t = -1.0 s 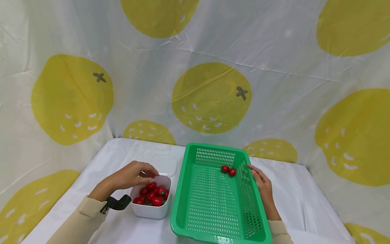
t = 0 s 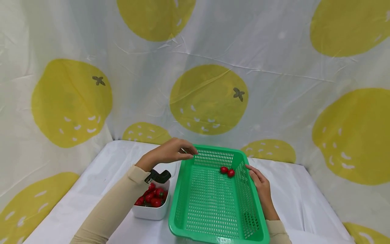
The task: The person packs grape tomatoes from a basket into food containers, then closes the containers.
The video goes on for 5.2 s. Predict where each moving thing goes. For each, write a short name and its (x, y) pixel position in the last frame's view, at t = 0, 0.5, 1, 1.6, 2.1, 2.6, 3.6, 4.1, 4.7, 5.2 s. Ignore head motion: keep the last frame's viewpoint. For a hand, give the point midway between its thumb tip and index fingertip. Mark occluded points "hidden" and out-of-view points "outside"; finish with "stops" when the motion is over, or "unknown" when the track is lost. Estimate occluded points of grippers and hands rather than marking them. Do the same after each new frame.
left hand: (199, 157) (215, 154) (228, 157) (234, 165) (232, 165) (232, 168) (228, 176) (227, 178) (229, 173) (232, 170)

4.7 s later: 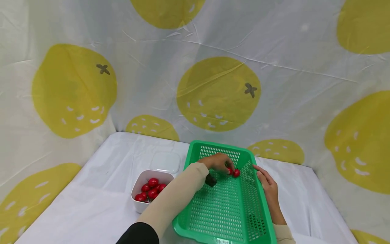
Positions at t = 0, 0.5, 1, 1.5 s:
red grape tomato: (229, 171) (234, 168) (233, 165) (220, 161)
left hand: (235, 173) (240, 170) (239, 167) (226, 163)

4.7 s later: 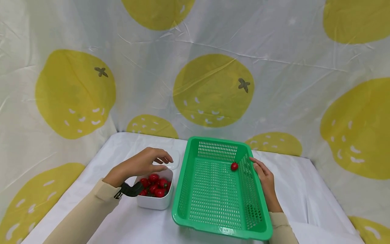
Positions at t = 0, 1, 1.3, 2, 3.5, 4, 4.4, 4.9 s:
left hand: (173, 167) (218, 149) (228, 148) (240, 152) (241, 170) (240, 173) stops

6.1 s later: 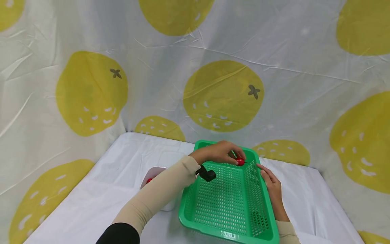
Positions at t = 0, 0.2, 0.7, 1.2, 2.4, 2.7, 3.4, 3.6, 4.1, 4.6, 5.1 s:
red grape tomato: (240, 162) (234, 161) (204, 159) (179, 166) (159, 184) (158, 184) (159, 187) (159, 187) hidden hidden hidden
left hand: (246, 164) (239, 163) (208, 162) (184, 169) (163, 185) (162, 185) (162, 185) (162, 185) (163, 184) (161, 177) (160, 157)
right hand: (265, 169) (265, 168) (265, 168) (265, 168) (264, 168) (264, 168) (264, 168) (265, 168) (271, 171) (288, 168) (260, 145)

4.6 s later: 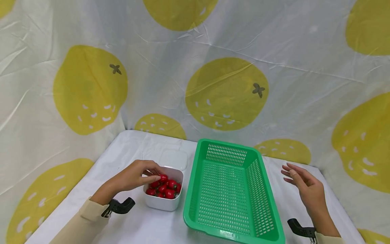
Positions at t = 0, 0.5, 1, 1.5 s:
left hand: (166, 178) (165, 157) (172, 140) (171, 127)
right hand: (294, 168) (268, 146) (217, 129) (192, 126)

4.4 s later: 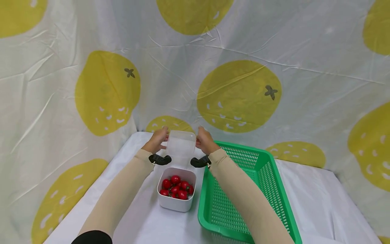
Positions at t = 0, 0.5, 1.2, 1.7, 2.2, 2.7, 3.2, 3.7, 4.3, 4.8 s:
translucent plastic lid: (181, 146) (182, 142) (181, 156) (180, 171) (178, 180) (177, 183) stops
left hand: (171, 130) (173, 131) (167, 149) (168, 169) (167, 182) (167, 189) (170, 182) stops
right hand: (201, 132) (204, 133) (208, 149) (206, 160) (200, 165) (193, 168) (192, 174) (192, 191) stops

